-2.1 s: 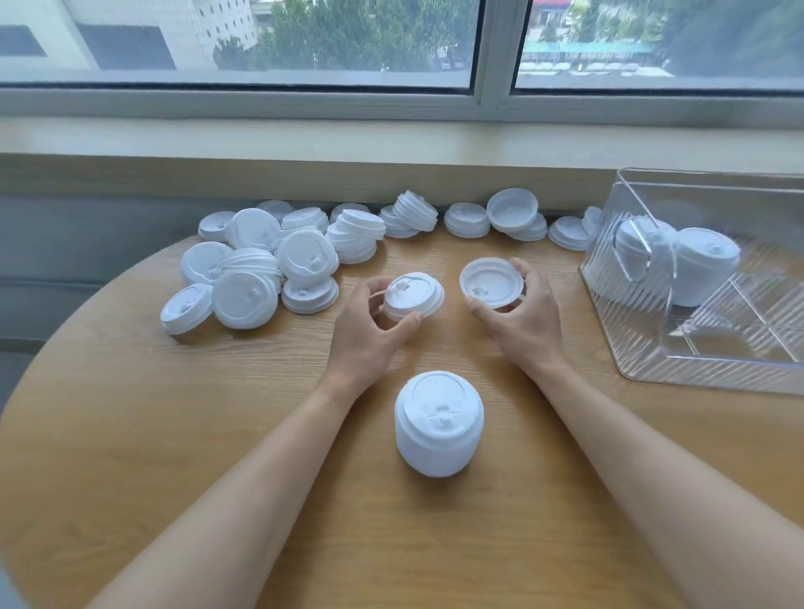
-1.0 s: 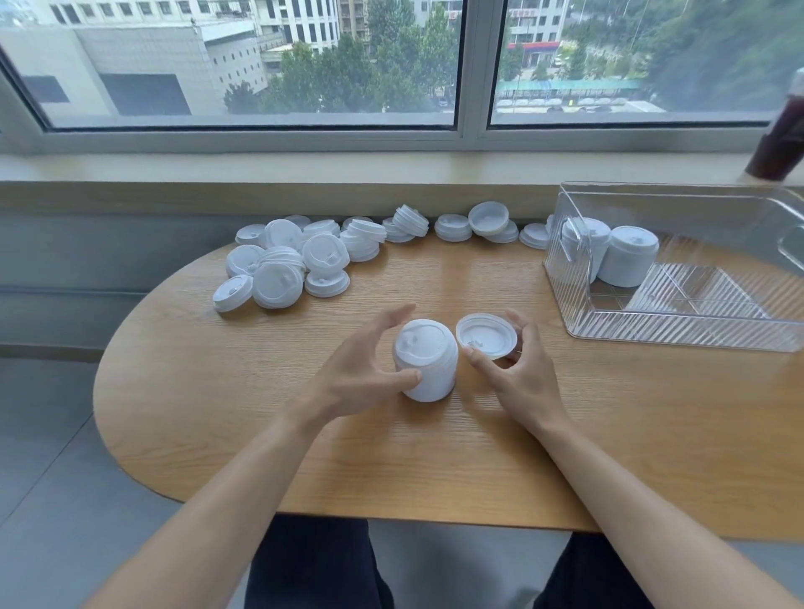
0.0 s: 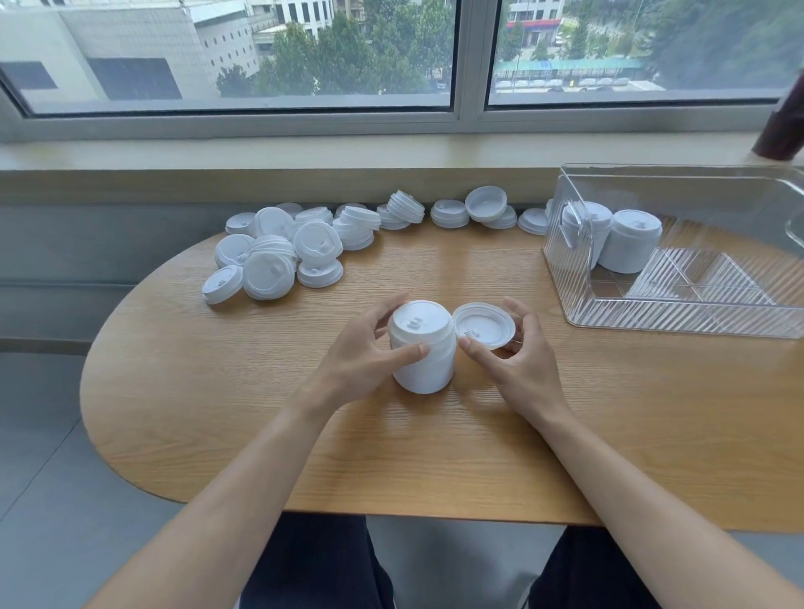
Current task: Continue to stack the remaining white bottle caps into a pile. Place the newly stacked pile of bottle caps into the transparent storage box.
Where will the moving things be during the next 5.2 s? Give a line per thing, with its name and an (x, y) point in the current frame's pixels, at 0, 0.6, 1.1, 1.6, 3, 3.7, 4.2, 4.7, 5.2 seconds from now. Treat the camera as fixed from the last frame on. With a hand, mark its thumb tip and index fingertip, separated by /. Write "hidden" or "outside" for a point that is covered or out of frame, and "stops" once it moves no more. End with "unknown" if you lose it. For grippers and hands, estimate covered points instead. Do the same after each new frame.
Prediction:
tall stack of white lids: (423, 354) (424, 355) (423, 357) (428, 356) (424, 351) (419, 353) (419, 353) (446, 354) (706, 255)
white cup lid: (484, 325) (490, 324) (486, 323) (463, 291) (423, 326) hidden hidden hidden hidden
left hand: (430, 353)/(407, 298) (454, 351)/(409, 309) (454, 356)/(419, 314) (434, 290)/(446, 295) (450, 352)/(417, 299) (405, 334)/(409, 314) (403, 331)/(405, 316) (415, 333)/(423, 333) (517, 344)/(517, 330)
right hand: (460, 340)/(501, 301) (462, 341)/(506, 300) (462, 340)/(499, 300) (456, 310)/(472, 271) (439, 319)/(431, 296) (429, 332)/(422, 310) (423, 332)/(420, 303) (416, 387)/(456, 315) (662, 288)/(728, 222)

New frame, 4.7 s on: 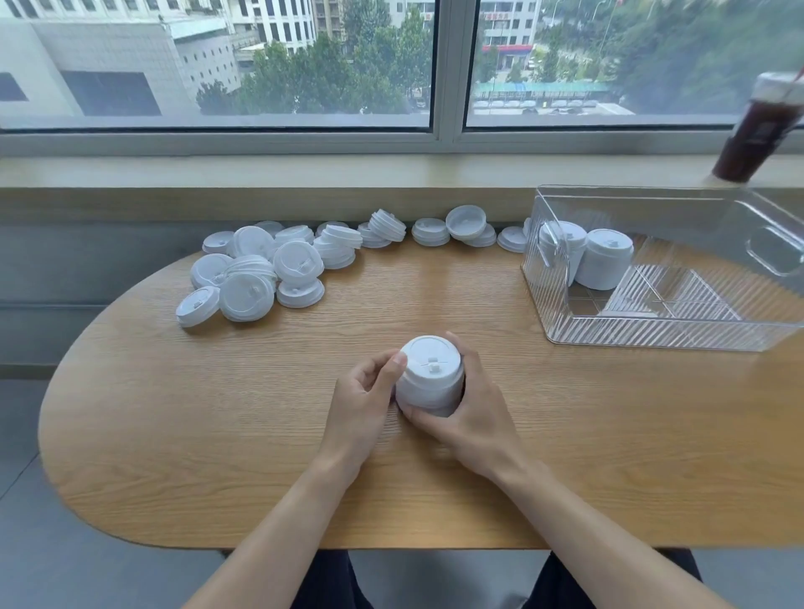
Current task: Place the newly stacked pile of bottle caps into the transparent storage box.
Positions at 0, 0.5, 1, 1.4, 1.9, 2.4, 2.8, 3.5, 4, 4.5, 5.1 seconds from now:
tall stack of white lids: (430, 375) (678, 275) (667, 260) (651, 261) stops
small bunch of white lids: (246, 296) (246, 296) (246, 296) (246, 296) (246, 296) (246, 296) (246, 296) (245, 293) (262, 299) (384, 327) (412, 329)
stack of white lids: (298, 262) (298, 262) (298, 262) (298, 262) (298, 262) (298, 262) (298, 262) (296, 260) (308, 269) (434, 307) (464, 311)
white cup lid: (300, 294) (300, 294) (300, 294) (300, 294) (300, 294) (300, 294) (300, 294) (301, 289) (321, 293) (448, 328) (476, 326)
short stack of white lids: hidden hidden hidden hidden hidden hidden hidden hidden hidden (392, 300) (421, 305)
left hand: (398, 355)/(406, 353) (500, 363)/(500, 348) (521, 316)/(507, 294) (521, 315)/(506, 295) (514, 317)/(502, 300) (462, 354)/(458, 338) (331, 377)/(326, 355) (266, 313)/(215, 270) (278, 316)/(241, 274) (399, 350)/(368, 291) (419, 360)/(401, 311)
right hand: (401, 410)/(439, 336) (638, 307)/(696, 243) (644, 282)/(684, 243) (631, 281)/(669, 241) (650, 255)/(677, 226) (516, 360)/(518, 351) (389, 371)/(385, 349) (270, 298)/(320, 248) (296, 299)/(323, 260) (420, 337)/(446, 298) (445, 326)/(479, 283)

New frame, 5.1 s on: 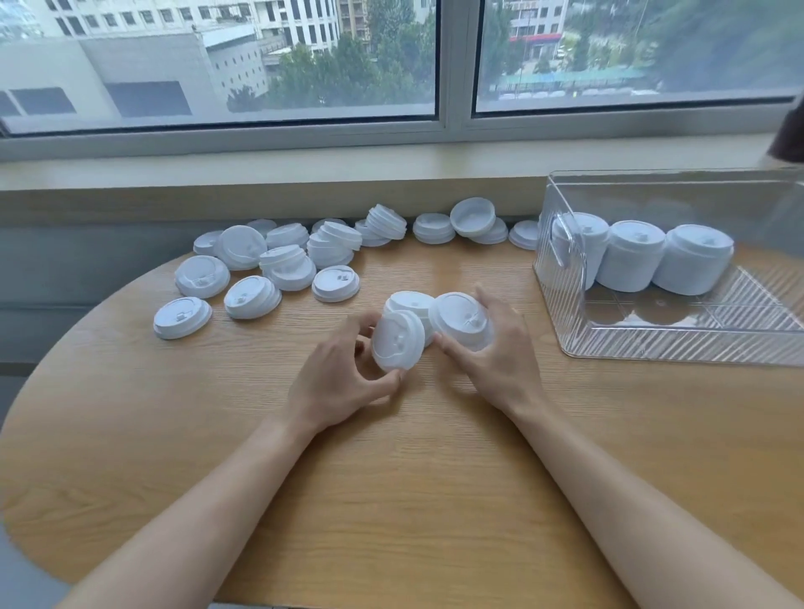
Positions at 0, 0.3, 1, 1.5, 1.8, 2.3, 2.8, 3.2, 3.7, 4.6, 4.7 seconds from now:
small bunch of white lids: (397, 340) (399, 366) (392, 355) (385, 361) (403, 373) (432, 391) hidden hidden hidden hidden hidden
stack of white lids: (460, 319) (471, 349) (452, 410) (446, 399) (443, 398) stops
white cup lid: hidden hidden hidden hidden hidden hidden hidden (415, 297) (402, 293) (417, 360) (424, 371)
left hand: (404, 376)/(386, 320) (395, 399)/(391, 342) (393, 385)/(377, 331) (395, 388)/(377, 330) (406, 401)/(387, 341) (429, 424)/(424, 347) (412, 372)/(402, 324) (428, 309)/(397, 271) (415, 309)/(388, 278) (426, 383)/(405, 331) (429, 396)/(412, 340)
right hand: (435, 337)/(478, 287) (431, 375)/(469, 327) (437, 450)/(438, 365) (432, 432)/(448, 362) (423, 435)/(446, 369) (504, 378)/(492, 349) (454, 350)/(480, 308) (452, 358)/(480, 310) (455, 359)/(484, 316) (455, 379)/(456, 350) (477, 356)/(465, 346)

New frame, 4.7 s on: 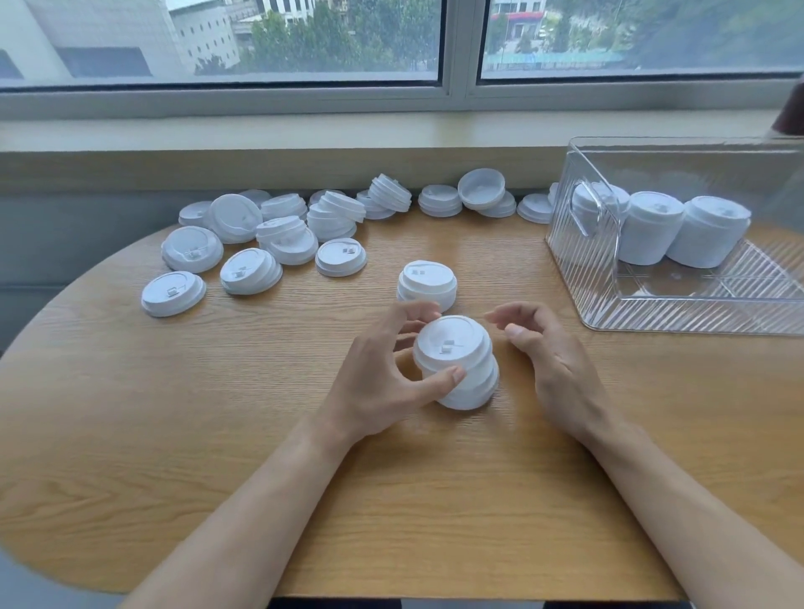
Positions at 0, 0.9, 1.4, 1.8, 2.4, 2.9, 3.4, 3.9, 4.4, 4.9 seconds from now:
stack of white lids: (466, 383) (466, 383) (466, 383) (466, 383) (462, 364) (464, 364) (461, 368) (462, 369) (450, 342) (452, 336)
short stack of white lids: (427, 285) (427, 285) (427, 281) (454, 282) (498, 300) (514, 317) (506, 311) (502, 313) (508, 303) (453, 316)
white cup lid: hidden (428, 277) (426, 275) (394, 276) (463, 354) (468, 362) hidden hidden hidden hidden
left hand: (459, 372)/(438, 313) (425, 304)/(406, 256) (442, 298)/(420, 257) (423, 293)/(390, 259) (515, 386)/(458, 324) (521, 400)/(453, 328) (445, 390)/(436, 332) (491, 425)/(459, 327) (466, 379)/(436, 301) (472, 377)/(435, 294)
right hand: (510, 328)/(493, 318) (465, 297)/(474, 282) (422, 308)/(447, 262) (438, 299)/(466, 268) (474, 315)/(514, 288) (499, 337)/(526, 300) (446, 391)/(478, 333) (504, 321)/(531, 302) (485, 310)/(528, 285) (467, 344)/(470, 282)

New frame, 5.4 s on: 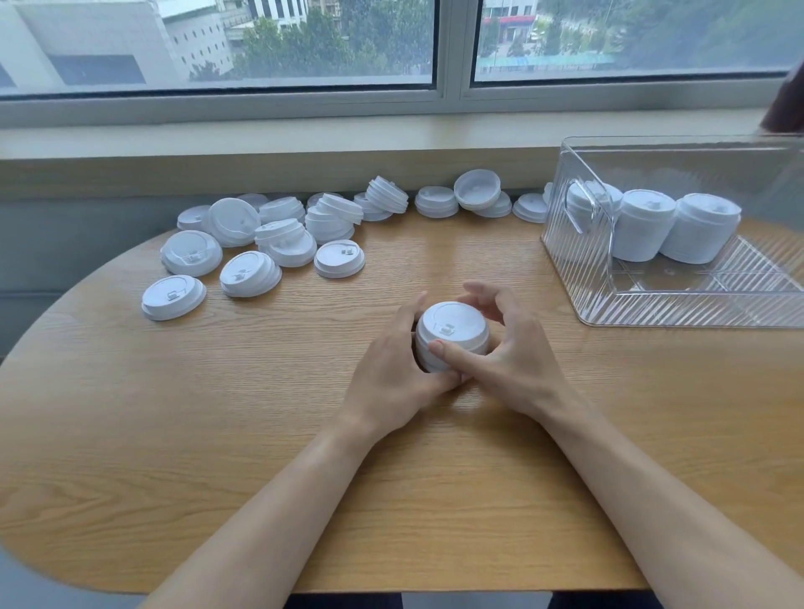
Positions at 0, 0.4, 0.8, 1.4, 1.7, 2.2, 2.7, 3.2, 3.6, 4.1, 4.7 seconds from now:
stack of white lids: (452, 338) (451, 338) (450, 338) (450, 343) (450, 344) (437, 343) (428, 342) stops
white cup lid: (339, 259) (339, 259) (339, 259) (339, 259) (339, 259) (339, 259) (339, 259) (365, 248) (366, 251) (378, 275) (414, 317)
nested white lids: (477, 190) (477, 190) (477, 190) (477, 190) (477, 190) (477, 190) (477, 190) (476, 188) (474, 189) (479, 256) (496, 281)
left hand: (465, 377)/(424, 296) (474, 375)/(428, 293) (467, 362)/(432, 292) (438, 345)/(432, 311) (438, 343)/(432, 311) (409, 328)/(419, 314) (356, 281)/(323, 247) (375, 254)/(349, 220) (381, 255)/(349, 222) (392, 292)/(362, 244) (412, 344)/(388, 278)
right hand: (433, 350)/(459, 286) (445, 350)/(460, 295) (462, 336)/(465, 291) (457, 346)/(462, 310) (454, 348)/(459, 311) (442, 345)/(450, 305) (468, 253)/(485, 229) (456, 211)/(503, 173) (453, 204)/(497, 173) (452, 273)/(492, 239) (474, 307)/(521, 255)

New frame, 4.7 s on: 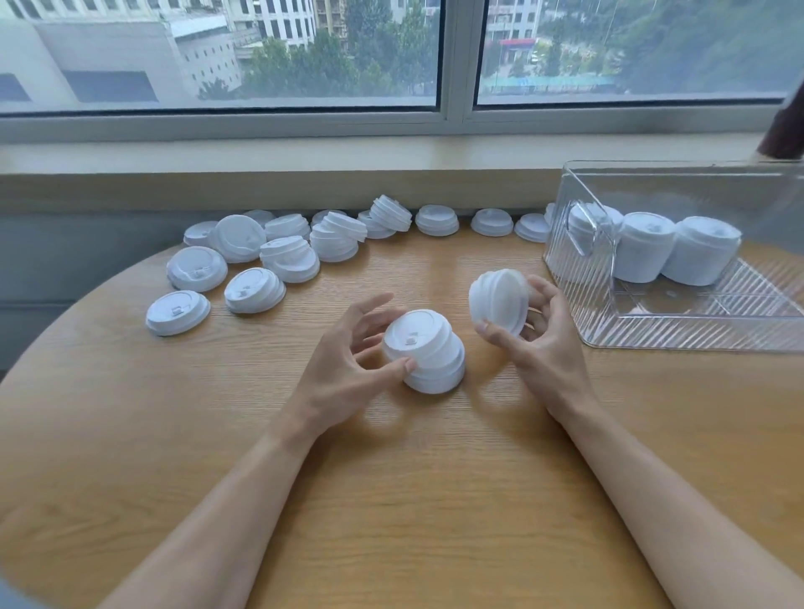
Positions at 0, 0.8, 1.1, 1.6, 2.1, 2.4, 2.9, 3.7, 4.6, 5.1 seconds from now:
stack of white lids: (433, 367) (433, 367) (433, 367) (433, 367) (433, 367) (433, 367) (433, 367) (433, 367) (432, 353) (429, 346)
nested white lids: (499, 303) (474, 307) (452, 321) (480, 306) (506, 298) (500, 301) (465, 317) (473, 325) (429, 334) (423, 327)
white cup lid: hidden hidden hidden (416, 311) (414, 312) (431, 334) hidden hidden hidden hidden
white cup lid: hidden hidden hidden hidden hidden hidden (456, 310) (359, 325) (363, 343) (362, 336)
left hand: (415, 364)/(391, 298) (423, 342)/(423, 302) (437, 320)/(437, 288) (430, 331)/(399, 277) (420, 342)/(402, 271) (425, 369)/(443, 286) (467, 322)/(453, 280) (380, 326)/(353, 300) (364, 365)/(367, 306) (385, 353)/(354, 309)
right hand: (477, 328)/(523, 277) (457, 345)/(490, 274) (431, 361)/(472, 284) (456, 340)/(493, 277) (491, 321)/(517, 266) (488, 324)/(512, 277) (443, 352)/(481, 284) (436, 353)/(480, 294) (432, 362)/(442, 299) (398, 348)/(443, 311)

